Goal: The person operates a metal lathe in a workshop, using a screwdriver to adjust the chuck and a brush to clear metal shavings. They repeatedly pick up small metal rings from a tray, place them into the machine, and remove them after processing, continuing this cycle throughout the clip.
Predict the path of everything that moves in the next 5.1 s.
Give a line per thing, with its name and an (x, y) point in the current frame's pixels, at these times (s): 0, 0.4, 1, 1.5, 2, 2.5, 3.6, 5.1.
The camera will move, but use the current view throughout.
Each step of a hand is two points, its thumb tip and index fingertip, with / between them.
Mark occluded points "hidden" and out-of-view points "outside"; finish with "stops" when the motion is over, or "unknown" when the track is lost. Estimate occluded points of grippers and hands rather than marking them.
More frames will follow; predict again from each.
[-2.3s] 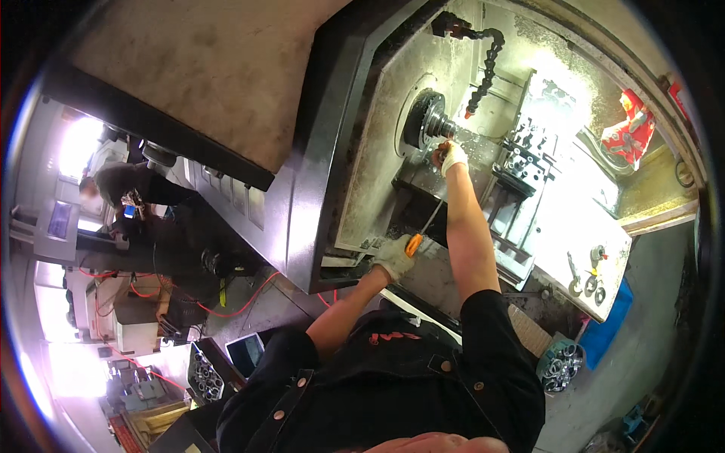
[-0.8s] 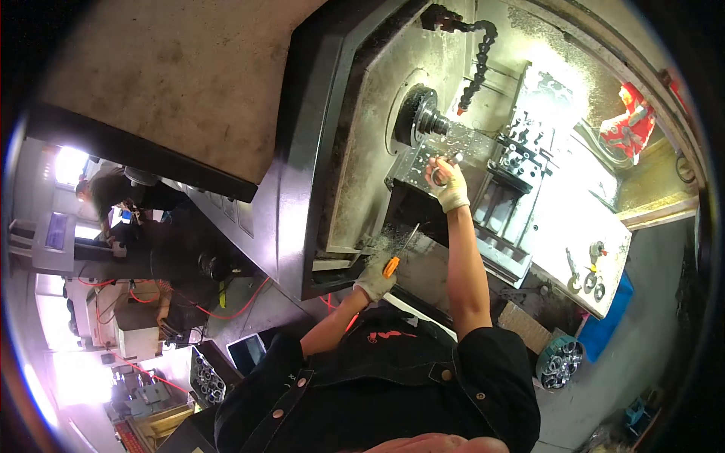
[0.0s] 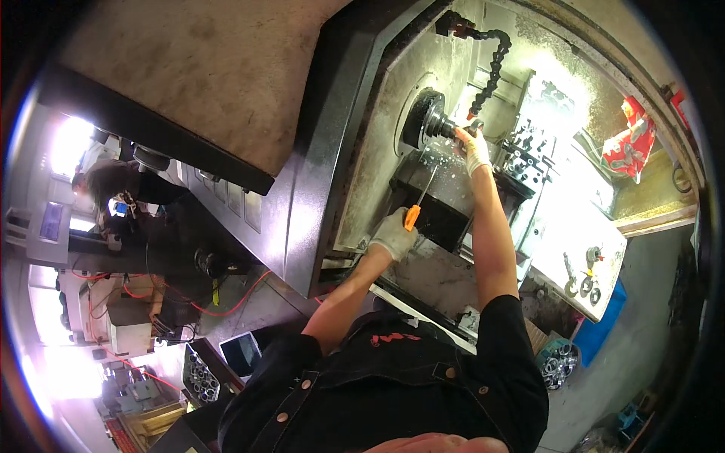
orange-handled air blow gun: (412, 215) (418, 226) (416, 218) (415, 229) (432, 181) (420, 211) (383, 295) (238, 217)
machined metal ring: (476, 126) (454, 164) (455, 169) (448, 177) (459, 168) (459, 153) stops
metal ring blank: (461, 148) (452, 175) (450, 189) (449, 202) (459, 156) (466, 136) (452, 129) (451, 132)
left hand: (410, 227)/(407, 217) (414, 239)/(411, 229) (411, 231)/(408, 224) (415, 244)/(410, 235) (430, 193)/(425, 186) (417, 222)/(412, 213) (387, 303)/(389, 288) (236, 210)/(241, 192)
right hand: (458, 127)/(460, 128) (463, 149)/(450, 156) (445, 173)/(444, 174) (459, 176)/(452, 174) (466, 148)/(464, 148) (457, 137)/(464, 127) (452, 126)/(449, 131) (458, 126)/(455, 136)

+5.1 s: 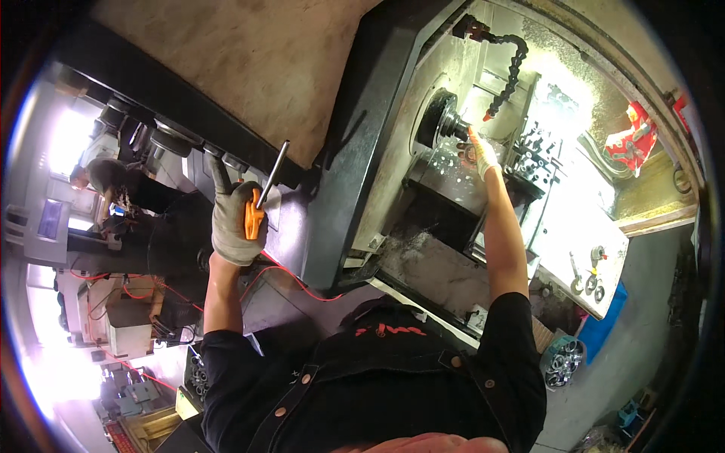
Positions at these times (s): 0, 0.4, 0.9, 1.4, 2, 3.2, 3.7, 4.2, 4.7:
orange-handled air blow gun: (254, 213) (263, 206) (281, 209) (307, 205) (327, 325) (414, 427) (402, 392) (406, 371) (415, 403)
machined metal ring: (471, 155) (450, 188) (414, 241) (402, 267) (386, 299) outside (434, 400) (558, 368) hidden
metal ring blank: (463, 131) (466, 130) (434, 151) (434, 151) hidden hidden hidden hidden hidden
grey sliding lathe door with grid window: (306, 198) (306, 198) (306, 198) (250, 191) (296, 202) (467, 225) stops
left hand: (252, 206)/(258, 187) (258, 203)/(262, 188) (283, 212)/(281, 186) (292, 215)/(293, 184) (339, 339)/(338, 317) (404, 425)/(418, 424) (393, 392)/(408, 392) (397, 375)/(412, 369) (406, 404)/(421, 404)
right hand: (470, 126)/(465, 136) (467, 126)/(466, 139) (409, 227)/(410, 223) (340, 289)/(351, 271) (375, 305)/(381, 289) outside (449, 403)/(446, 399) (554, 364)/(559, 370) (373, 416)/(371, 413)

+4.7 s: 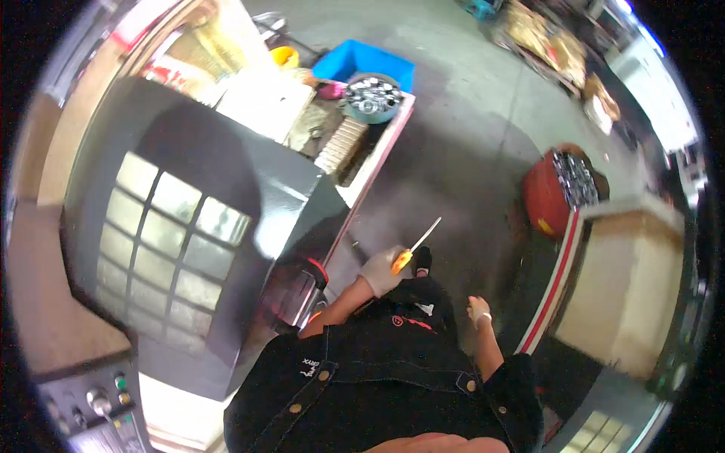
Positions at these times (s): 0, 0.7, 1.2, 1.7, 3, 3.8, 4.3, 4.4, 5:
orange-handled air blow gun: (402, 260) (456, 337) (466, 396) (473, 412) (518, 353) (548, 402) (574, 394) (576, 392) (582, 392)
dark metal ring blank: hidden hidden (452, 448) outside hidden (549, 399) (598, 383) stops
shiny machined metal ring: hidden hidden hidden hidden hidden (612, 403) (610, 387) (612, 388) (611, 394)
grey sliding lathe door with grid window: (181, 238) (181, 238) (181, 238) (181, 238) (605, 390) (631, 371) stops
left hand: (403, 272)/(405, 253) (451, 341)/(458, 340) (459, 398)/(471, 396) (466, 413)/(479, 413) (513, 358)/(521, 353) (543, 409)/(549, 401) (571, 400)/(574, 389) (573, 398)/(574, 388) (579, 397)/(580, 387)
right hand: (470, 296)/(468, 298) (465, 437)/(466, 438) (451, 445)/(449, 446) outside (518, 444)/(524, 441) (559, 403)/(561, 397) (611, 384)/(605, 385) stops

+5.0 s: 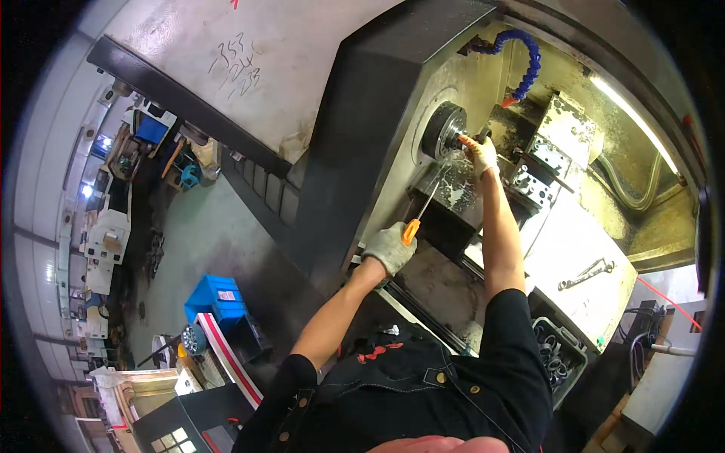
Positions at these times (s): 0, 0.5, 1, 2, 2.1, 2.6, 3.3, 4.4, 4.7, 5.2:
orange-handled air blow gun: (411, 230) (411, 226) (413, 230) (418, 235) (419, 234) (421, 240) (425, 225) (345, 310) (267, 274) (245, 202)
dark metal ring blank: (464, 158) (465, 163) (464, 166) (469, 144) (469, 140) (467, 142) (467, 139) (465, 138) (463, 135) (458, 133)
shiny machined metal ring: (460, 138) (468, 144) (469, 153) (463, 159) (465, 158) hidden hidden hidden hidden hidden
left hand: (414, 238)/(404, 233) (414, 232)/(404, 228) (415, 238)/(406, 230) (422, 243)/(409, 235) (422, 243)/(410, 234) (423, 249)/(414, 240) (427, 234)/(416, 229) (364, 317)/(363, 307) (283, 274)/(279, 258) (259, 208)/(241, 180)
right hand: (461, 135)/(470, 135) (475, 144)/(467, 146) (467, 146)/(466, 148) (459, 141)/(469, 133) (460, 142)/(469, 130) (458, 144)/(465, 132) (459, 145)/(466, 132) (461, 137)/(463, 136) stops

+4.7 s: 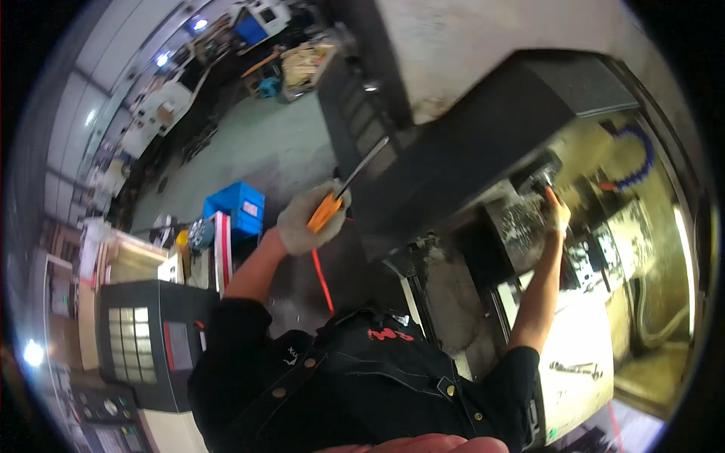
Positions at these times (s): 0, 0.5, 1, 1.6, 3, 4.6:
orange-handled air blow gun: (326, 211) (337, 134) (335, 135) (331, 131) (337, 129) (429, 299)
left hand: (342, 219)/(346, 202) (347, 147)/(342, 112) (344, 141)/(345, 101) (341, 140)/(338, 101) (350, 143)/(345, 110) (433, 303)/(445, 286)

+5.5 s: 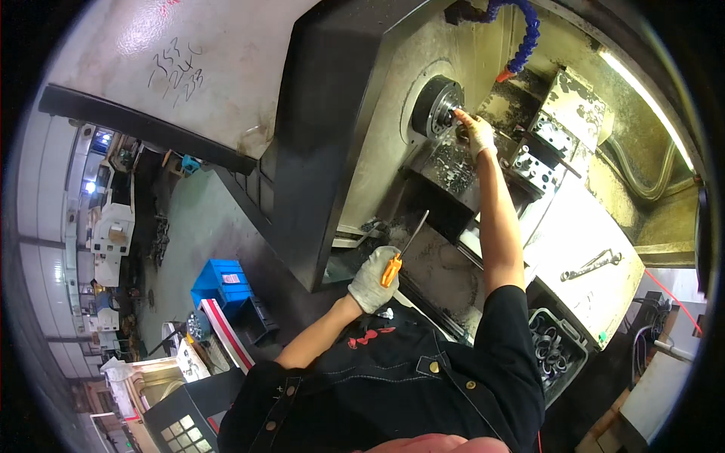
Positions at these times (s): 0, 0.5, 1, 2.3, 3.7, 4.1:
orange-handled air blow gun: (392, 270) (400, 266) (390, 281) (230, 196) (231, 238) (275, 319)
dark metal ring blank: (455, 112) (463, 114) (466, 114) (450, 115) (406, 172) hidden
shiny machined metal ring: (463, 134) (459, 133) (461, 133) hidden (344, 270) (398, 329)
grey sliding lathe door with grid window: (300, 176) (300, 176) (300, 176) (300, 176) (279, 193) (273, 269)
left hand: (396, 271)/(396, 251) (403, 269)/(405, 249) (394, 282)/(400, 262) (242, 189)/(221, 172) (250, 244)/(241, 227) (287, 326)/(285, 315)
right hand: (458, 108)/(459, 118) (449, 116)/(457, 111) (451, 113)/(457, 110) (457, 120)/(466, 114) (335, 285)/(341, 261) (387, 327)/(397, 312)

